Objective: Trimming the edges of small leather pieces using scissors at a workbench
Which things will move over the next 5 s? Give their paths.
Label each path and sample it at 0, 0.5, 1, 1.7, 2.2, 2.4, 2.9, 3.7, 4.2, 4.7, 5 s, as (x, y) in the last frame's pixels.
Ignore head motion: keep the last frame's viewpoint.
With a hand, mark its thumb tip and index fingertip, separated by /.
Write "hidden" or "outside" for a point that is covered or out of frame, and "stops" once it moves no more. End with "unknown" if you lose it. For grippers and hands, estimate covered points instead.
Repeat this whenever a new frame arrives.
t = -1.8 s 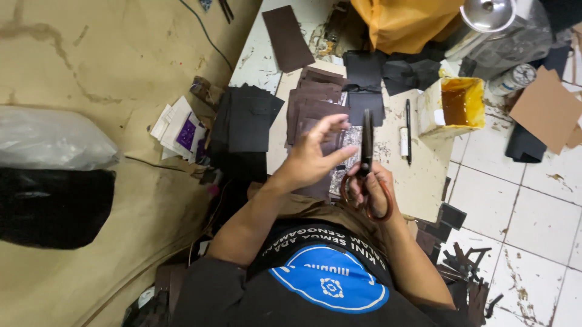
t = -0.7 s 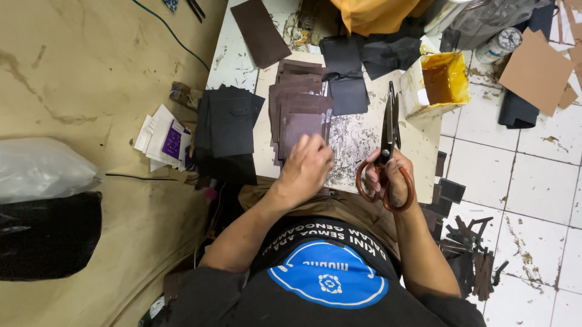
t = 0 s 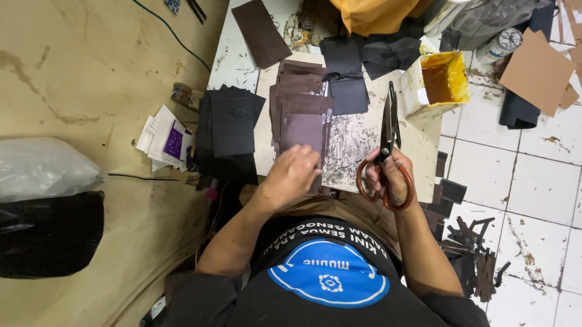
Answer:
small dark leather scrap: (323, 167) (346, 183) stops
left hand: (318, 169)/(314, 167) (342, 190)/(337, 185) (338, 183)/(342, 173) (342, 187)/(345, 174) stops

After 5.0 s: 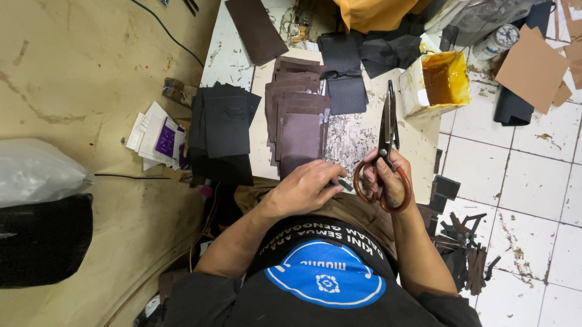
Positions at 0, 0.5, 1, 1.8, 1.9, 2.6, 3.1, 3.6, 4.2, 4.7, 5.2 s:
red-handled scissors: (383, 153) (383, 153) (383, 153) (383, 154) (383, 153) (383, 154) (377, 159) (354, 153) (367, 153) (361, 155) (370, 159)
brown leather piece: (301, 144) (301, 144) (301, 144) (301, 144) (301, 144) (304, 143) (317, 150) (318, 142) (321, 158) (318, 171) (315, 169)
left hand: (343, 190)/(342, 179) (344, 189)/(340, 181) (344, 190)/(339, 181) (335, 168)/(338, 163) (328, 154)/(330, 139) (316, 133)/(307, 118) (324, 126)/(309, 110) (336, 159)/(324, 136) (324, 153)/(318, 135) (320, 167)/(327, 155) (322, 169)/(326, 136)
right hand: (379, 157)/(368, 158) (380, 158)/(368, 159) (380, 157)/(367, 159) (379, 158)/(367, 159) (380, 158)/(367, 159) (379, 157)/(367, 157) (353, 167)/(359, 156) (315, 174)/(337, 145) (340, 163)/(350, 151) (336, 166)/(346, 153) (344, 170)/(353, 156)

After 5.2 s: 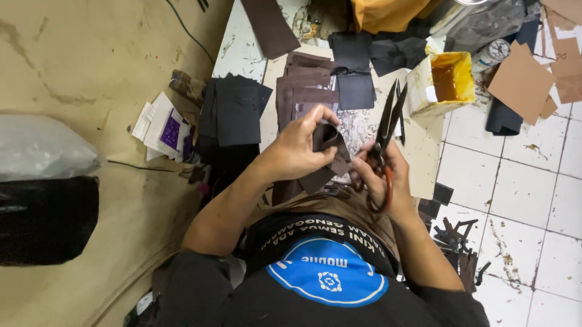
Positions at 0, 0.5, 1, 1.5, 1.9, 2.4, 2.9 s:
red-handled scissors: (378, 151) (357, 194) stops
left hand: (333, 159)/(339, 126) (334, 149)/(340, 117) stops
right hand: (354, 161)/(362, 148) (359, 207)/(349, 199) (358, 203)/(347, 201) (357, 203)/(345, 202) (361, 205)/(344, 204) stops

